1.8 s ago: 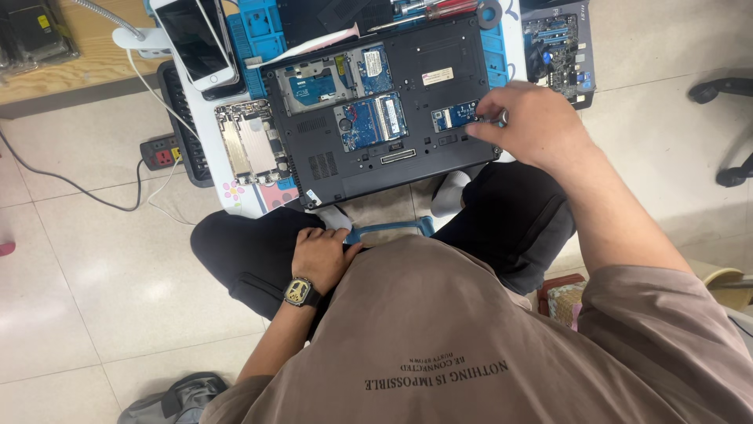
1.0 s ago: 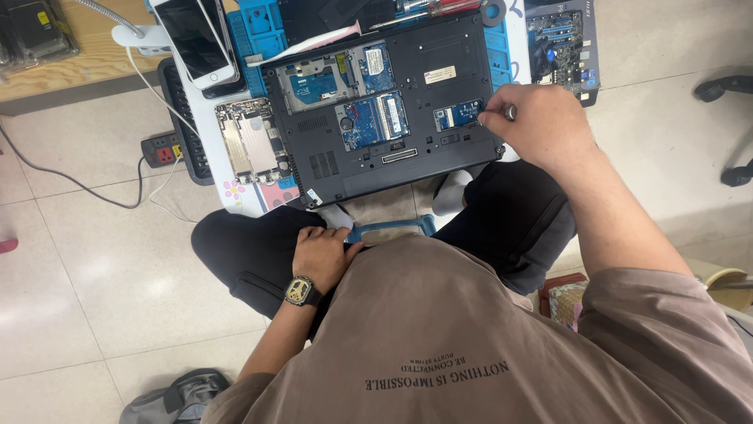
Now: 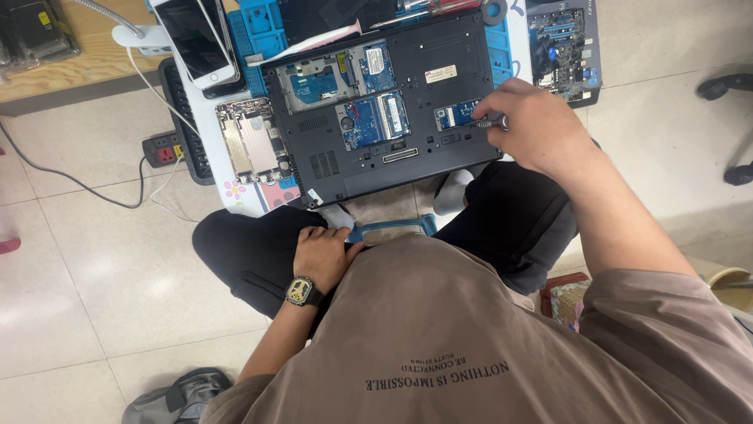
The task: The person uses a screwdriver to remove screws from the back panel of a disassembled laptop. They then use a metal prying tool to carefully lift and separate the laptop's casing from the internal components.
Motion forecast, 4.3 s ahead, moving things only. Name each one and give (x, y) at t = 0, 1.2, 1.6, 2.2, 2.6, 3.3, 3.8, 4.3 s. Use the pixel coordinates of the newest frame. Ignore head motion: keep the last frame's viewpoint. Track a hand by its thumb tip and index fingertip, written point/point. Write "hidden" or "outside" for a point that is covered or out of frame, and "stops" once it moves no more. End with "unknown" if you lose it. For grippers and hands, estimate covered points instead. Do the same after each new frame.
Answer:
slim metal precision screwdriver: (493, 122) (498, 117) (516, 126) (521, 116) (523, 83) (503, 84) stops
left hand: (363, 245)/(348, 235) (362, 244)/(348, 234) (363, 244)/(348, 234) (361, 244)/(347, 233) (360, 244)/(346, 236) (340, 252)/(333, 239) (300, 245)/(303, 246) (300, 245)/(302, 246)
right hand: (491, 130)/(481, 118) (490, 127)/(487, 113) (508, 120)/(508, 116) (528, 110)/(526, 110) (520, 76)/(523, 69) (511, 39)/(508, 33) outside outside

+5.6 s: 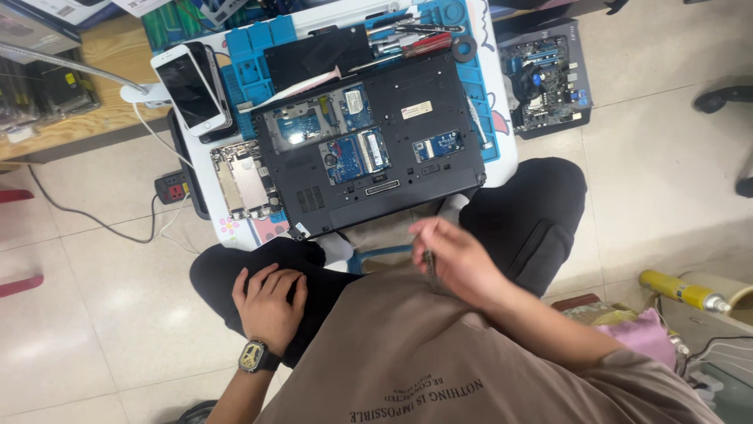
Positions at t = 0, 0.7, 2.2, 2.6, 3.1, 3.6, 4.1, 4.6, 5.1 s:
silver metal tweezers: (429, 261) (470, 157) (455, 155) (450, 156) (450, 157) (452, 157) (453, 157) hidden hidden
right hand: (426, 229)/(413, 233) (466, 159)/(467, 156) (463, 160)/(466, 159) (458, 160)/(461, 162) (462, 159)/(467, 156) (460, 161)/(466, 157) (465, 155)/(468, 153) (468, 153)/(472, 152) (463, 157)/(469, 154)

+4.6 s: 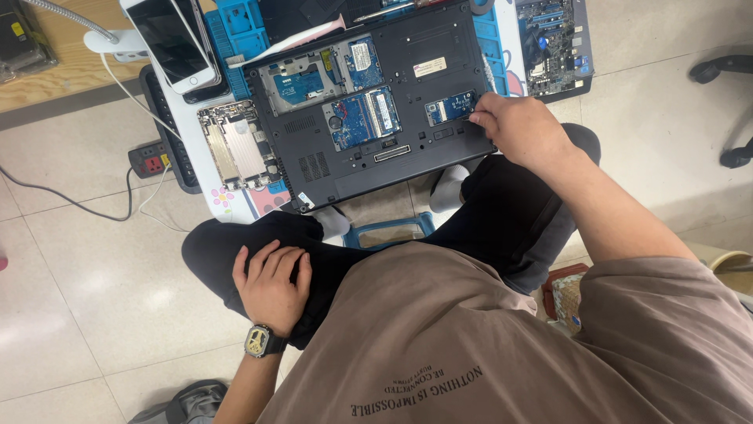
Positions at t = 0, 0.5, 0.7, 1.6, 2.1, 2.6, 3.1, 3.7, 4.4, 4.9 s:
left hand: (304, 252)/(301, 251) (305, 252)/(302, 251) (305, 250)/(304, 250) outside outside (401, 407)/(398, 409) (379, 244)/(371, 240) (378, 239)/(371, 236) stops
right hand: (482, 116)/(485, 115) (476, 120)/(482, 117) (479, 116)/(483, 116) (468, 124)/(478, 128) (472, 125)/(479, 125) (463, 127)/(481, 132) (476, 125)/(481, 125) (479, 113)/(483, 113) (469, 112)/(478, 99) (479, 117)/(484, 109)

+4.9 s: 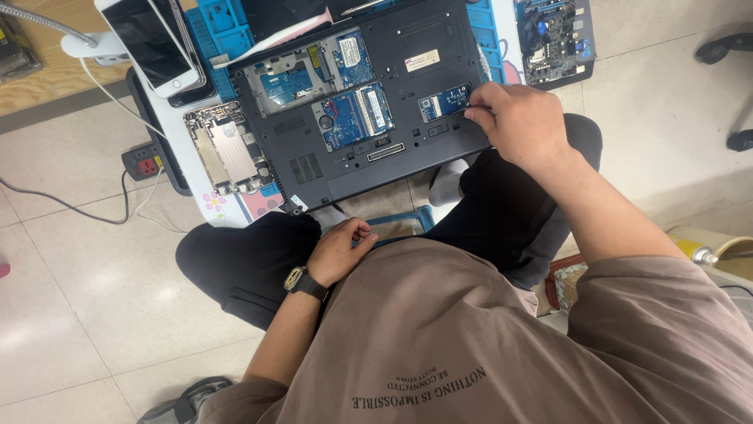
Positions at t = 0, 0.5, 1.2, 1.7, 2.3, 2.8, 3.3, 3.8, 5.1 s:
silver metal tweezers: (472, 107) (468, 110) (467, 111) (467, 112) (466, 112) (466, 112) hidden hidden (464, 122)
right hand: (475, 112)/(481, 104) (470, 112)/(480, 107) (471, 111)/(488, 114) (470, 110)/(489, 114) (471, 111)/(492, 114) (472, 110)/(488, 112) (471, 112)/(486, 112) (470, 113)/(483, 115) (469, 127)/(476, 125)

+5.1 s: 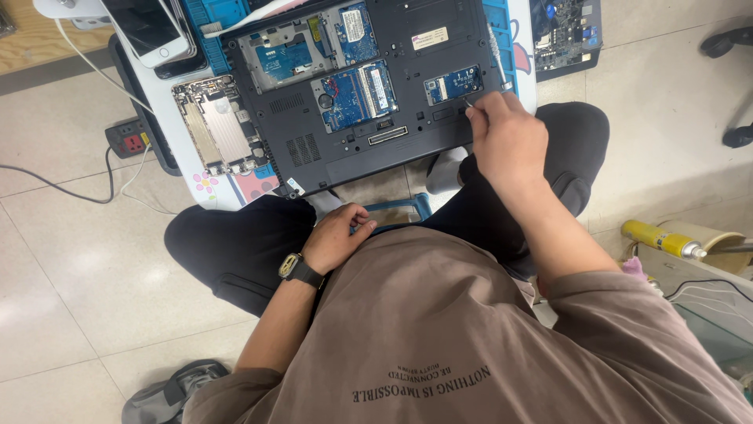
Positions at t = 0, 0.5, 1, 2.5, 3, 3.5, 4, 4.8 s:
slim metal precision screwdriver: (498, 55) (498, 55) (498, 55) (498, 55) (498, 55) (498, 55) (498, 55) (520, 65)
silver metal tweezers: (469, 105) (484, 93) (477, 91) (476, 90) (539, 26) (514, 44) (506, 23) (506, 23)
left hand: (373, 224)/(366, 219) (373, 225)/(367, 219) (374, 226)/(367, 220) (373, 224)/(366, 220) (371, 223)/(365, 219) (249, 234)/(245, 224) (240, 235)/(242, 228) (241, 234)/(244, 229)
right hand: (475, 111)/(482, 108) (478, 98)/(486, 101) (477, 99)/(484, 98) (482, 90)/(486, 93) (535, 37)/(544, 11) (503, 18)/(509, 1) (499, 42)/(509, 45) (529, 85)/(519, 54)

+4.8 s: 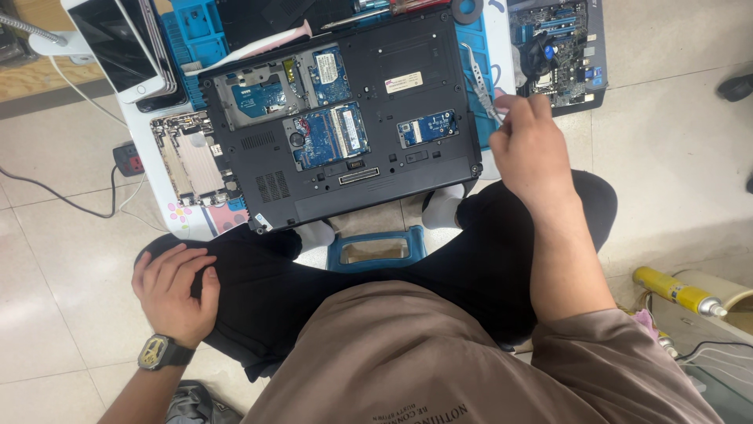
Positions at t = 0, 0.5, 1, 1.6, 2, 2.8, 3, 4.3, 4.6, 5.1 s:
slim metal precision screwdriver: (494, 113) (538, 98) (506, 108) (483, 114) (476, 115) (476, 110) (471, 115) (478, 111) (478, 110) (475, 119)
right hand: (509, 131)/(499, 100) (572, 91)/(576, 78) (518, 95)/(530, 85) (485, 108)/(492, 88) (484, 109)/(475, 92) (467, 104)/(499, 99) (492, 122)/(476, 110) (480, 109)/(484, 85) (493, 116)/(482, 86) (492, 91)/(501, 92)

